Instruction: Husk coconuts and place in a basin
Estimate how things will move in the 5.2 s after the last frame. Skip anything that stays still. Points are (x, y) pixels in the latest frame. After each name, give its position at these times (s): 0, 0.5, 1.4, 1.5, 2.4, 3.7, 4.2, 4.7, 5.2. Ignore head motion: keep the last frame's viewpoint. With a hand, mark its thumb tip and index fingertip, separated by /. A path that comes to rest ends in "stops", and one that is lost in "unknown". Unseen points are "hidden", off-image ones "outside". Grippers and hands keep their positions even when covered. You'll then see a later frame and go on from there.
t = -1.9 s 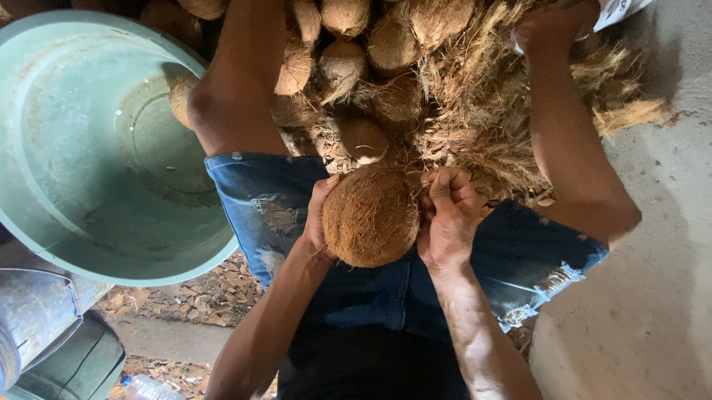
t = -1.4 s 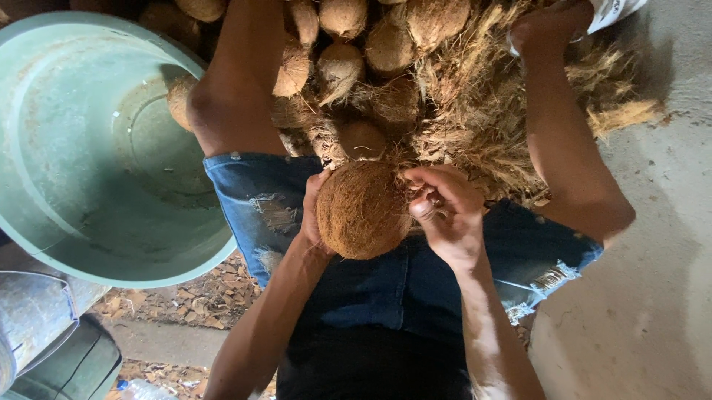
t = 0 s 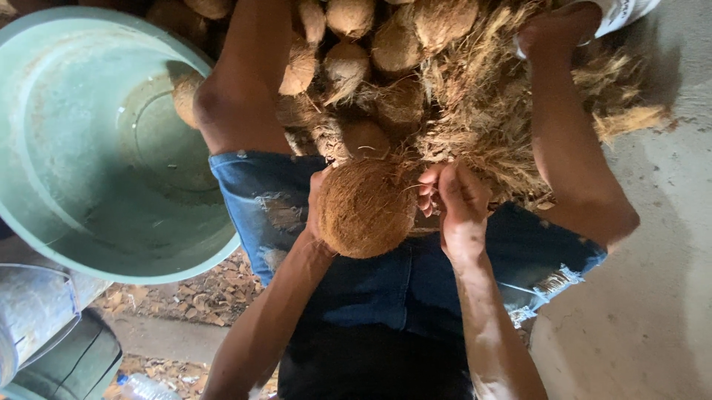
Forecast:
round brown husked coconut: (366, 208) (371, 213) (376, 210) (375, 209) (367, 218) (360, 184) (358, 190) (221, 185) (82, 201)
left hand: (341, 165)/(374, 168) (343, 167)/(377, 169) (347, 163)/(383, 166) (343, 164)/(378, 167) (347, 159)/(390, 172) (338, 133)/(380, 138) (312, 170)/(352, 163) (200, 218)/(284, 168) (117, 212)/(114, 182)
right hand: (451, 168)/(426, 181) (402, 250)/(423, 207) (433, 195)/(426, 218) (437, 193)/(423, 215) (565, 102)/(545, 141) (446, 69)/(458, 69) (431, 100)/(431, 67) (234, 258)/(250, 140) (103, 219)/(119, 149)

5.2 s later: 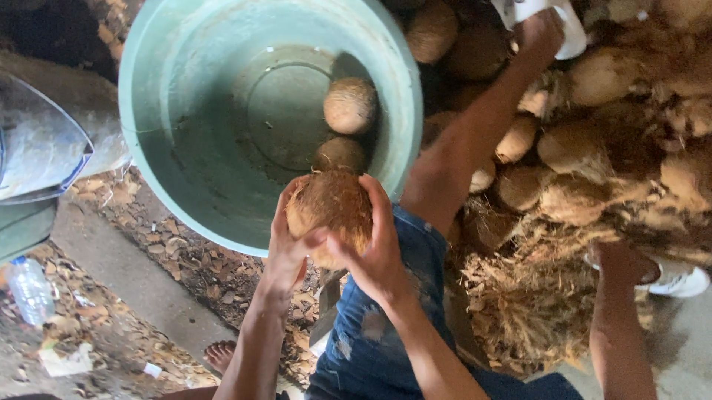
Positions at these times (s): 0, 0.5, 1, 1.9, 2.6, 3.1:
round brown husked coconut: (330, 216) (338, 141) (361, 111) (364, 128) (414, 136) (414, 136)
left hand: (337, 235)/(310, 176) (358, 164)/(325, 117) (359, 125)/(352, 87) (351, 143)/(341, 109) (373, 140)/(352, 128) (553, 201)/(546, 185)
right hand: (328, 237)/(365, 175) (338, 128)/(366, 133) (351, 118)/(388, 124) (339, 121)/(382, 143) (512, 243)/(507, 232) (523, 265)/(510, 256)

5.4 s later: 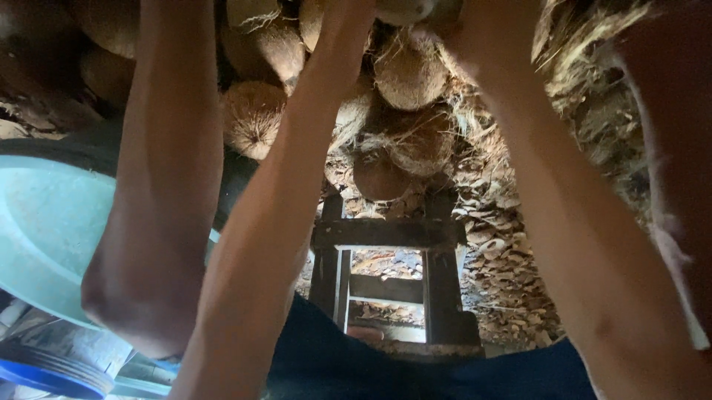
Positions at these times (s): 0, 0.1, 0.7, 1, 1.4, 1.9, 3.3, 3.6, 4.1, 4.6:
tan coconut with shaggy pointed tuft: (409, 8) (423, 24) (402, 273) (405, 337) (418, 318) (403, 376) (404, 366) (406, 368) (408, 366) (411, 365)
left hand: (380, 6)/outside outside outside/(334, 276) (358, 365)/(396, 299) (381, 353)/(391, 297) (345, 394)/(413, 341) (376, 356)/(419, 305) (377, 385)/(418, 313) outside/(415, 324) outside/(415, 325)

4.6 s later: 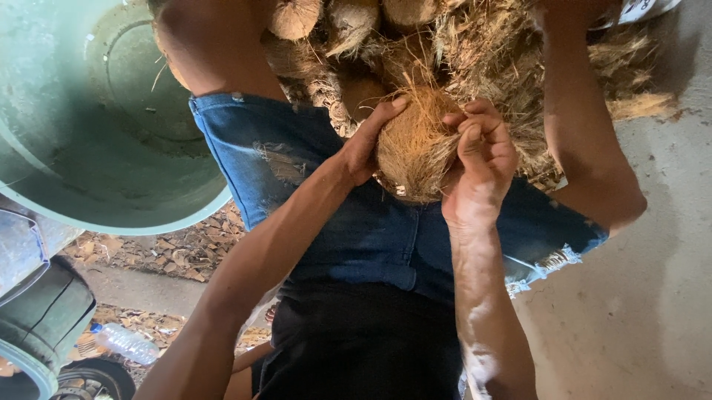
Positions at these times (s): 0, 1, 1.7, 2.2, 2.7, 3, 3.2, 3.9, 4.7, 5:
tan coconut with shaggy pointed tuft: (417, 144) (417, 139) (415, 141) (417, 139) (418, 141) (421, 141) (423, 141) (414, 125) (408, 143) (409, 141)
tuft of coconut husk fibers: hidden hidden hidden hidden (464, 120) (501, 117) (585, 90) (512, 54) hidden hidden
left hand: (414, 92)/(423, 109) (404, 89)/(419, 104) (397, 88)/(413, 98) (402, 87)/(418, 99) (401, 90)/(415, 103) (405, 96)/(417, 106) (404, 99)/(427, 102) (384, 74)/(416, 86) (374, 95)/(397, 105) (380, 91)/(399, 103)
right hand: (476, 126)/(466, 134) (480, 115)/(469, 124) (443, 157)/(442, 111) (449, 127)/(443, 125) (495, 106)/(474, 116) (531, 101)/(510, 109) (575, 92)/(556, 105) (517, 45)/(508, 45) (501, 7)/(508, 9) (499, 10)/(504, 13)

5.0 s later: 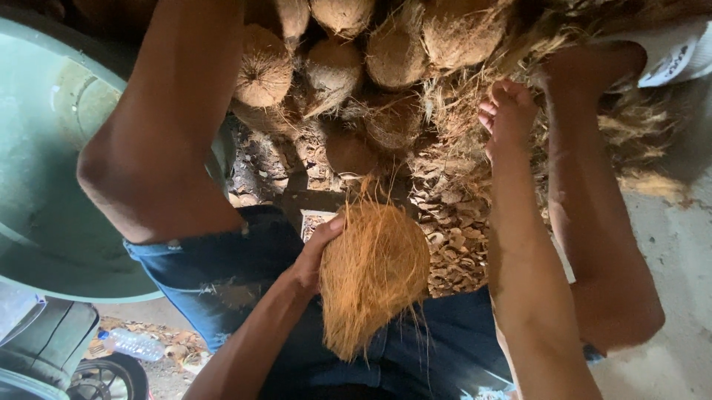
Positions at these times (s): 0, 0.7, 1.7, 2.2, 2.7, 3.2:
tan coconut with shaggy pointed tuft: (374, 270) (397, 327) (374, 285) (371, 290) (366, 297) (374, 289)
left hand: (342, 222)/(370, 211) (369, 293)/(380, 231) (328, 256)/(374, 232) (333, 261)/(376, 241) (336, 274)/(378, 249) (334, 264)/(378, 241)
right hand: (494, 84)/(500, 84) (461, 338)/(410, 247) (417, 386)/(429, 357) outside outside (435, 385)/(418, 371)

